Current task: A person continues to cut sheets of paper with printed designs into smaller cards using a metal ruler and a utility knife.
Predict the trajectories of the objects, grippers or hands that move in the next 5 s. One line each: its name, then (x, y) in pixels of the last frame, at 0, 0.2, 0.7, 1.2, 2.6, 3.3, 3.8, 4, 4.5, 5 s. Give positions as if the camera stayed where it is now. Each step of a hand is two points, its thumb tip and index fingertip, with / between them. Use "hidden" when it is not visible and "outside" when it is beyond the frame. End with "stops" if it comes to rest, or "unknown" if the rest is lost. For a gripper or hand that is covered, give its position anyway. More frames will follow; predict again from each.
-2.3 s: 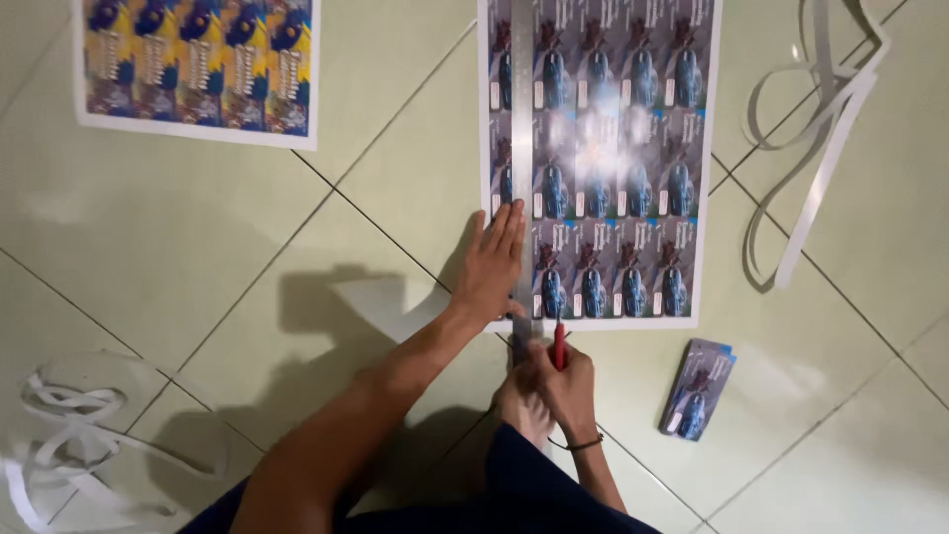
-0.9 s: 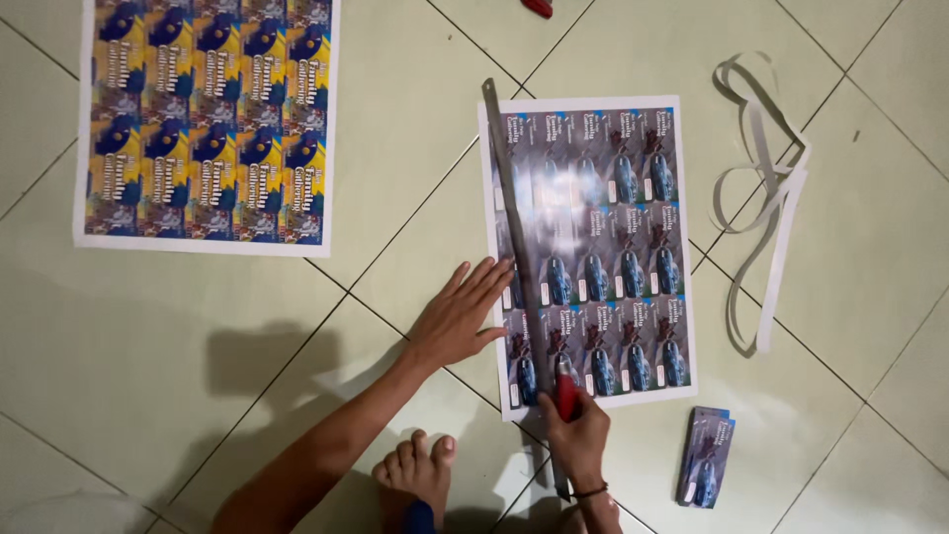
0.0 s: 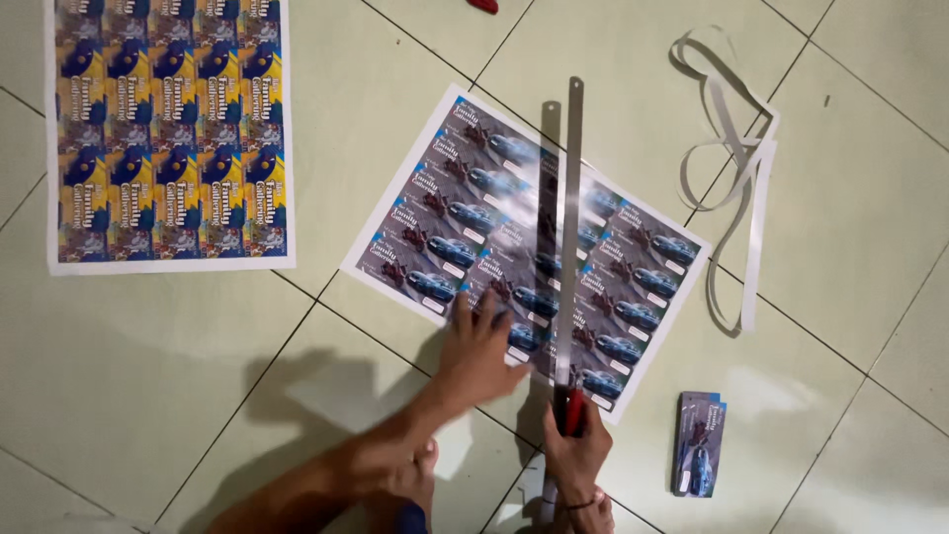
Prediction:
printed sheet of blue car cards: (522, 249) (527, 259) (462, 247) (497, 251) (415, 275) stops
long metal ruler: (568, 282) (576, 287) (610, 306) (581, 320) (523, 293) (508, 290) stops
red utility knife: (574, 412) (579, 418) (594, 432) (588, 445) (551, 416) (536, 418) (548, 440) stops
left hand: (532, 368)/(510, 310) (494, 323)/(534, 254) (487, 333)/(447, 265) (472, 360)/(507, 291) (483, 199)/(469, 144) (492, 188)/(475, 138) stops
right hand: (549, 406)/(572, 395) (553, 409)/(572, 402) (568, 421)/(582, 414) (554, 432)/(570, 422) (524, 407)/(546, 388) (512, 418)/(540, 390) (523, 436)/(539, 425) (522, 438)/(535, 431) (520, 441)/(541, 434) (518, 441)/(543, 435)

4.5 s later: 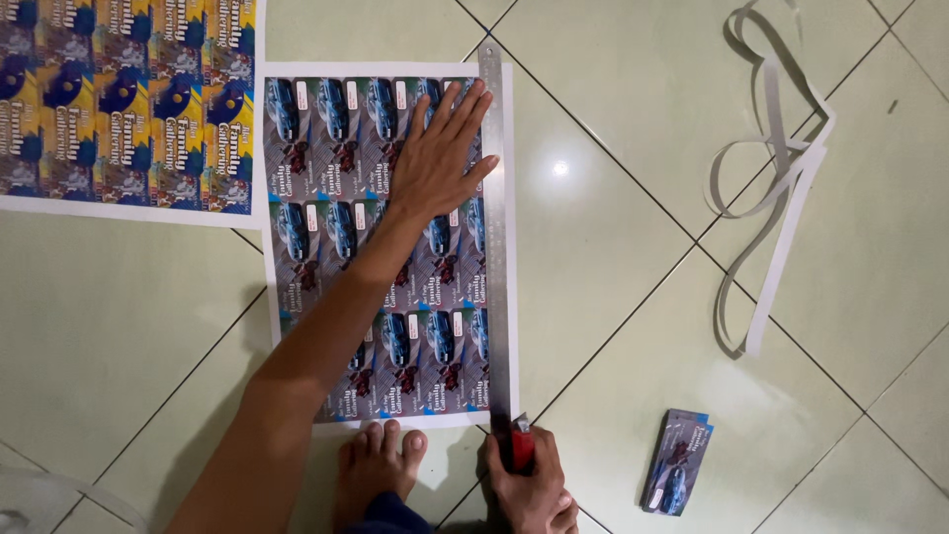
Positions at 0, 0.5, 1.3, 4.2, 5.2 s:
red utility knife: (522, 445) (522, 447) (522, 445) (525, 450) (553, 438)
right hand: (490, 442)/(513, 437) (488, 443)/(515, 438) (490, 442)/(519, 440) (489, 447)/(518, 453) (515, 434)/(535, 447)

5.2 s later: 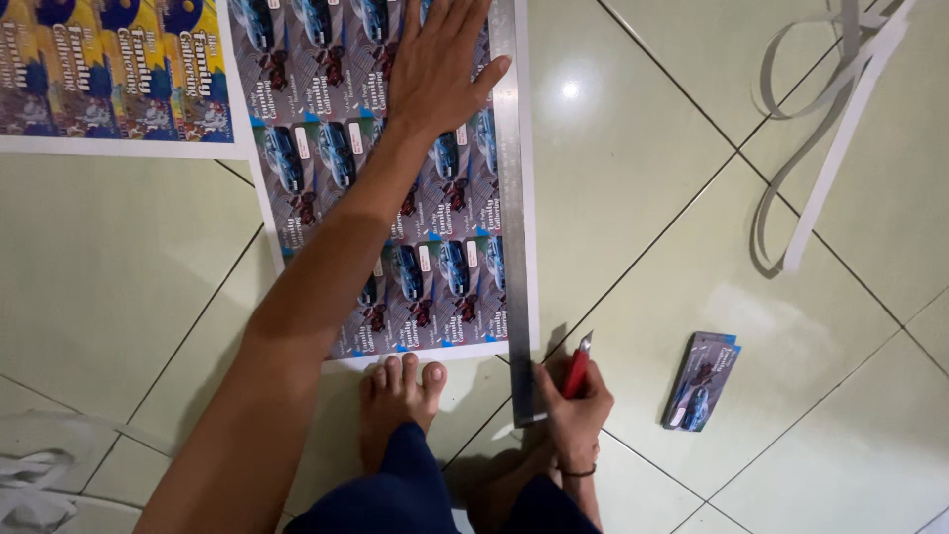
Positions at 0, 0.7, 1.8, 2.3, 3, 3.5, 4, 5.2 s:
red utility knife: (577, 369) (565, 333) (571, 141) outside outside (528, 95) (528, 134) (530, 271)
left hand: (507, 56)/outside (509, 53)/outside (520, 135)/outside (510, 133)/outside (509, 131)/outside (490, 110)/(504, 29) (502, 135)/(504, 68) (516, 212)/(508, 149)
right hand: (537, 367)/(558, 379) (526, 358)/(561, 354) (538, 145)/(551, 161) outside/(510, 47) outside/(501, 43) (527, 86)/(505, 146) (526, 118)/(507, 184) (533, 266)/(520, 317)

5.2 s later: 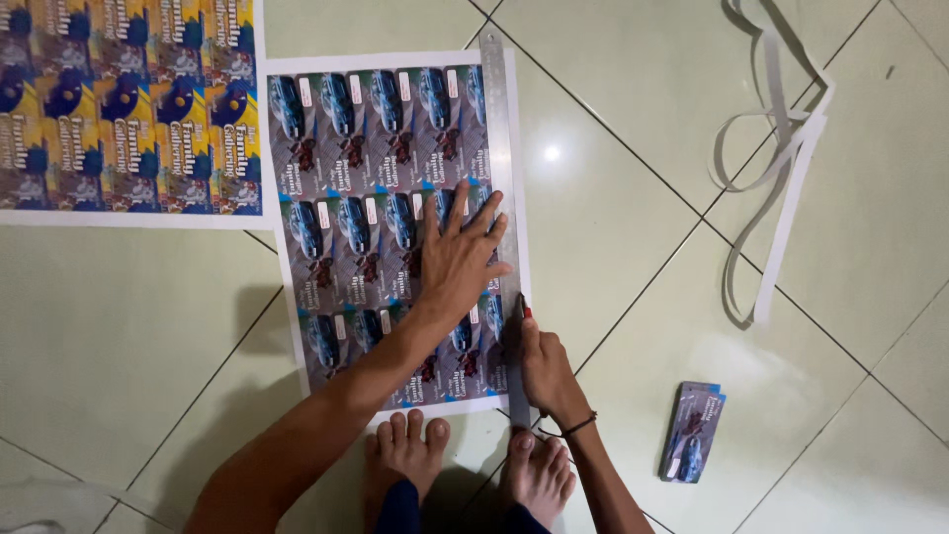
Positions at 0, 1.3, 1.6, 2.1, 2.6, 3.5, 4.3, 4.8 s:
printed sheet of blue car cards: (397, 245) (397, 245) (397, 245) (397, 245) (397, 245) (409, 205) (364, 282) (353, 275)
long metal ruler: (507, 255) (504, 251) (504, 251) (504, 250) (509, 250) (555, 266) (529, 276) (520, 278)
red utility knife: (526, 322) (532, 405) (532, 417) (532, 424) (542, 388) (575, 404) (534, 398) (524, 402)
left hand: (513, 269)/(505, 214) (516, 355)/(507, 268) (516, 357)/(506, 269) (516, 357)/(506, 269) (480, 302)/(433, 240) (421, 302)/(453, 180) (493, 283)/(496, 220) (508, 231)/(506, 179)
right hand: (529, 317)/(518, 365) (531, 398)/(523, 445) (531, 412)/(516, 463) (533, 420)/(520, 462) (506, 410)/(539, 418) (536, 399)/(557, 384) (512, 394)/(534, 380) (504, 403)/(531, 383)

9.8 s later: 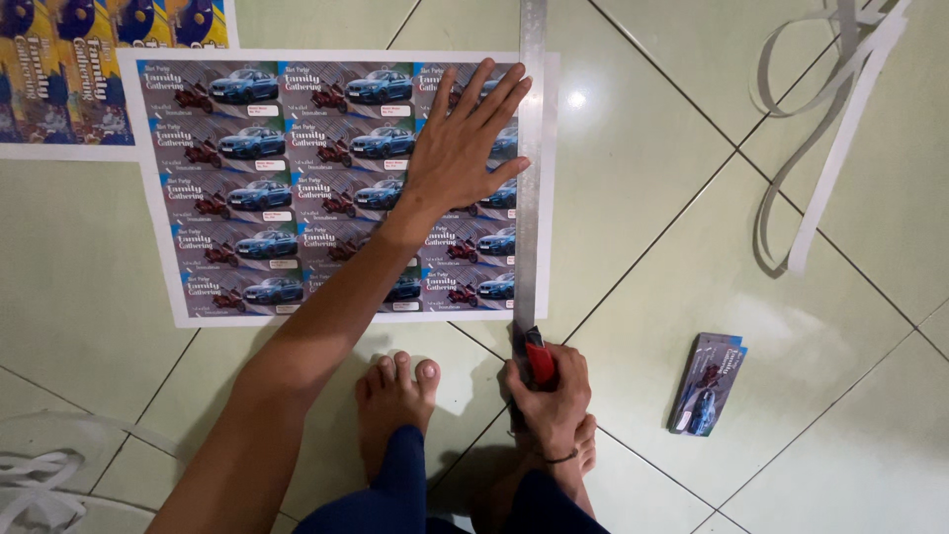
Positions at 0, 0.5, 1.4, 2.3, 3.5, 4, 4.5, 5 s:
long metal ruler: (528, 197) (528, 198) (528, 194) (529, 199) (536, 180) (535, 175) (534, 190) (533, 186)
red utility knife: (540, 360) (540, 361) (548, 361) (554, 271) (559, 93) (556, 93) (550, 181) (553, 177)
left hand: (531, 158)/(527, 80) (532, 157)/(528, 78) (532, 160)/(528, 79) (534, 161)/(532, 79) (535, 208)/(538, 90) (531, 206)/(535, 89) (519, 196)/(533, 114) (510, 219)/(534, 152)
right hand: (514, 363)/(537, 352) (514, 363)/(538, 350) (522, 357)/(545, 349) (535, 289)/(562, 269) (568, 83)/(537, 137) (562, 83)/(535, 140) (553, 170)/(537, 231) (554, 171)/(534, 219)

